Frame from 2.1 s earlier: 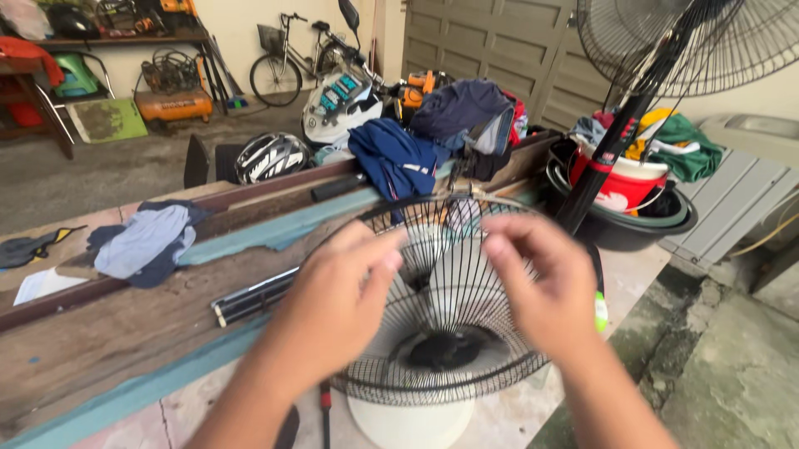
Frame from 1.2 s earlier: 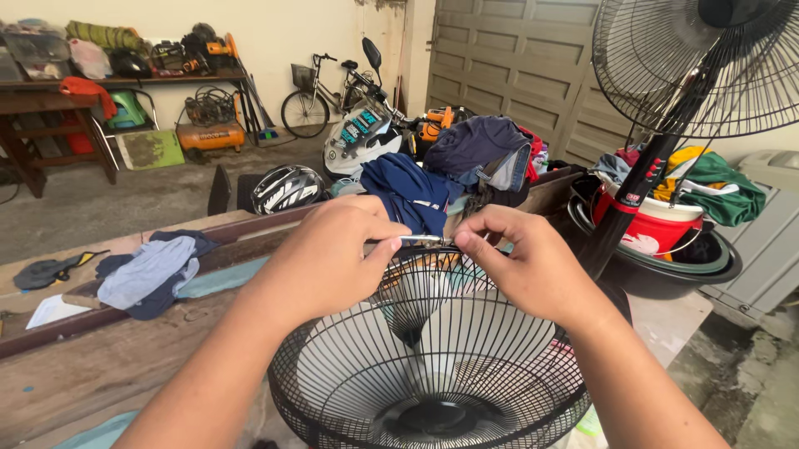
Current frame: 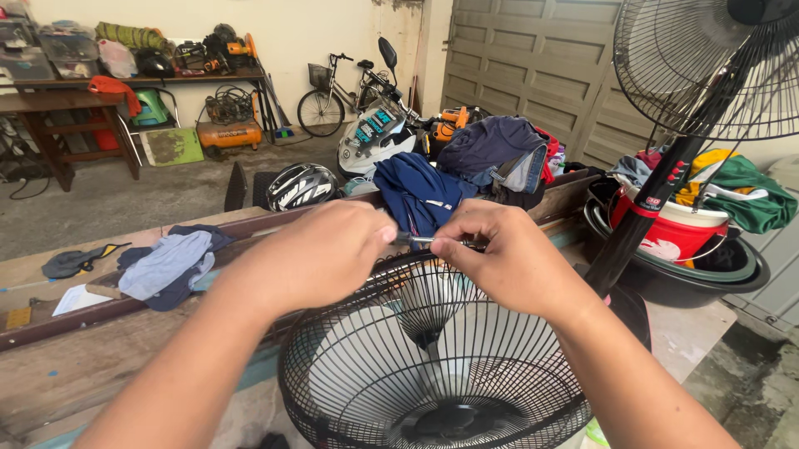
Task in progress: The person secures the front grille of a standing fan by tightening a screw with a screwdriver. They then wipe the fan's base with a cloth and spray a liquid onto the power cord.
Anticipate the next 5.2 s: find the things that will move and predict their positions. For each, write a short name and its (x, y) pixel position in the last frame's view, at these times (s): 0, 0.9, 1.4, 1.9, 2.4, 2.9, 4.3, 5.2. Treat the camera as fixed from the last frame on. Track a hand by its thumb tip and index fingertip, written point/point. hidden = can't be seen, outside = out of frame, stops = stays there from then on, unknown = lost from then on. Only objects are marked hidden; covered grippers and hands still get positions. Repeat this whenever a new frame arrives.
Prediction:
small black-handled metal screwdriver: (404, 238) (405, 247) (402, 248) (401, 252) (401, 253) (407, 254) outside hidden
white fan with black wire grille: (437, 354) (435, 354) (434, 357) (433, 357) (434, 357) (433, 356) (442, 364) (439, 376)
left hand: (395, 236)/(382, 240) (395, 249)/(395, 250) (402, 261)/(404, 236) (400, 268)/(405, 247) (402, 260)/(399, 256) (398, 267)/(397, 269) (366, 305)/(354, 283) outside
right hand: (438, 250)/(437, 246) (490, 240)/(488, 249) (491, 244)/(487, 248) (489, 242)/(485, 245) (487, 241)/(483, 245) (489, 239)/(482, 241) (472, 252)/(470, 243) outside

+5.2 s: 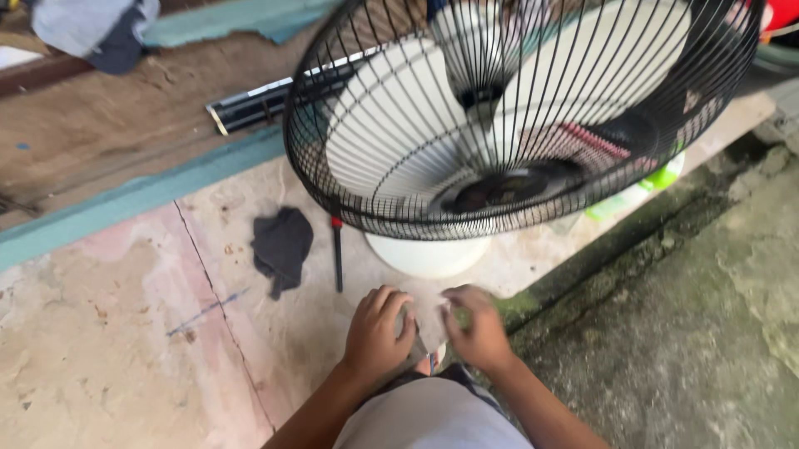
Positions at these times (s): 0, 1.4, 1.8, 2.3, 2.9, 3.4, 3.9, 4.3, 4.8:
white fan with black wire grille: (499, 125) (499, 125) (493, 108) (499, 109) (498, 105) (508, 101) (501, 109) stops
left hand: (408, 317)/(408, 300) outside outside outside outside outside outside outside (582, 69)/outside
right hand: (443, 309)/(443, 293) outside outside outside outside outside outside outside outside

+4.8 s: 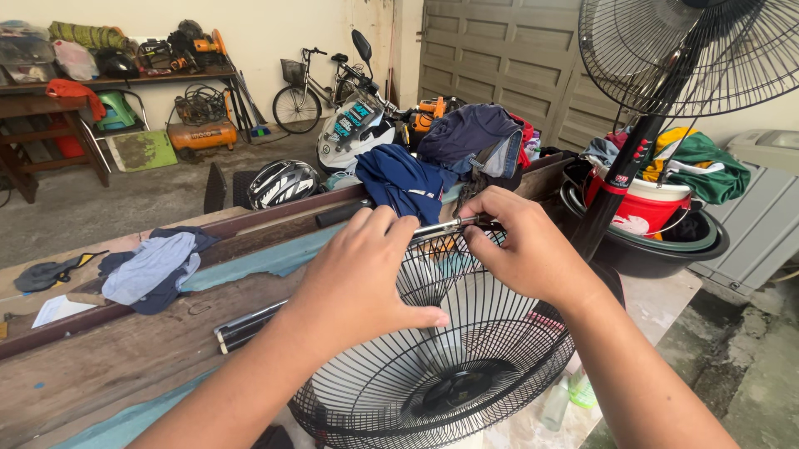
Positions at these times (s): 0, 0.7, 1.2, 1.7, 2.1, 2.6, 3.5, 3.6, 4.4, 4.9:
left hand: (443, 332)/(411, 230) (442, 335)/(416, 233) (440, 334)/(416, 229) (418, 244)/(403, 234) (411, 243)/(417, 233) (417, 238)/(413, 245) (412, 241)/(388, 253) (415, 245)/(403, 244) (421, 244)/(420, 237) (419, 244)/(406, 237)
right hand: (469, 235)/(466, 219) (535, 267)/(551, 225) (492, 234)/(490, 206) (473, 222)/(469, 219) (479, 224)/(469, 220) (478, 222)/(473, 222) (451, 235)/(448, 226) (451, 236)/(448, 225) (450, 232)/(452, 227) (453, 233)/(455, 227)

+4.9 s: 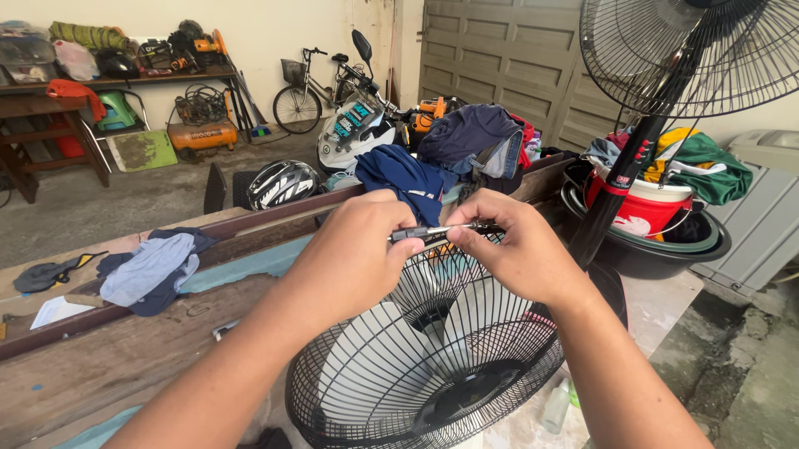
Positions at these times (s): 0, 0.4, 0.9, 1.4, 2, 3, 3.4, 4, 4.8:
small black-handled metal screwdriver: (412, 232) (424, 234) (419, 241) (413, 241) (269, 362) outside hidden hidden hidden
white fan with black wire grille: (432, 344) (429, 344) (439, 346) (437, 342) (447, 329) (445, 349) (445, 349) (453, 352) (436, 352)
left hand: (419, 246)/(406, 240) (420, 238)/(404, 250) (425, 255)/(412, 240) (423, 244)/(412, 243) (266, 375)/(264, 365) outside outside (480, 240)/(468, 238) (474, 238)/(464, 218)
right hand: (453, 235)/(455, 229) (451, 233)/(455, 230) (509, 214)/(498, 210) (499, 220)/(497, 227) (501, 214)/(500, 217) outside outside (520, 243)/(514, 225) (498, 232)/(494, 231)

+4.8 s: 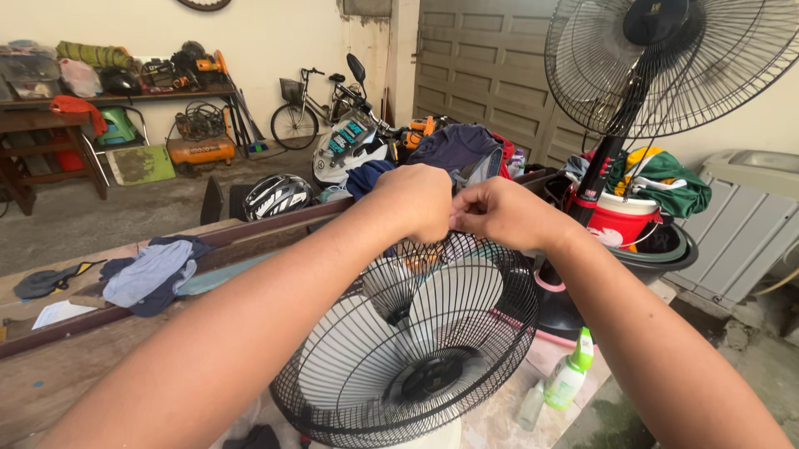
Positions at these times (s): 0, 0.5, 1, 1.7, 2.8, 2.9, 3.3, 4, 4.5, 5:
right hand: (451, 224)/(448, 224) (453, 224)/(451, 220) (456, 225)/(460, 215) (456, 219)/(460, 209) (458, 221)/(452, 217) (457, 222)/(453, 217) (456, 223)/(454, 217) (456, 222)/(450, 217) (457, 222)/(461, 213) (455, 224)/(455, 218)

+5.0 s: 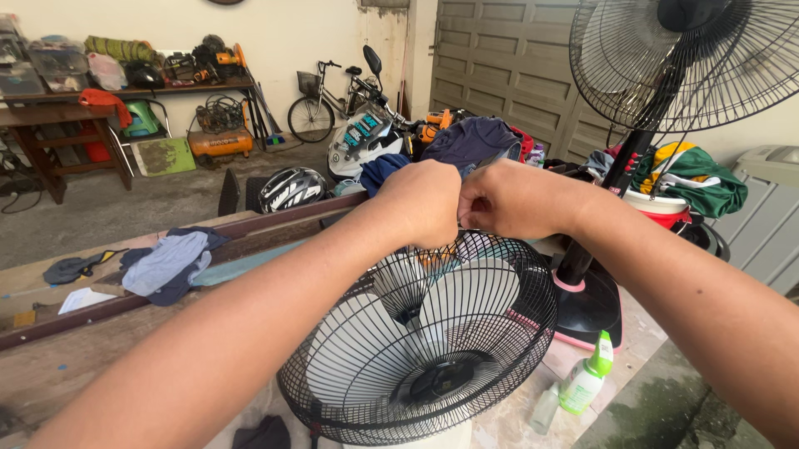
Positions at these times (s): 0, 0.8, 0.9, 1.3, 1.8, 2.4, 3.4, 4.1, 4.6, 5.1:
white fan with black wire grille: (418, 337) (420, 335) (420, 338) (423, 333) (417, 343) (417, 336) (439, 331) (443, 330) (424, 323) (403, 347)
left hand: (438, 226)/(435, 211) (445, 219)/(436, 209) (450, 223)/(440, 210) (444, 223)/(440, 213) (362, 273)/(358, 265) (353, 272)/(353, 259) (305, 435)/(321, 416) (302, 426)/(320, 404) (270, 312)/(269, 292) (423, 232)/(424, 231)
right hand: (468, 225)/(468, 219) (473, 222)/(467, 216) (473, 226)/(468, 215) (478, 223)/(472, 216) (557, 281)/(547, 277) (563, 292)/(554, 289) (504, 397)/(484, 380) (505, 394)/(490, 384) (576, 336)/(571, 345) (451, 241)/(443, 227)

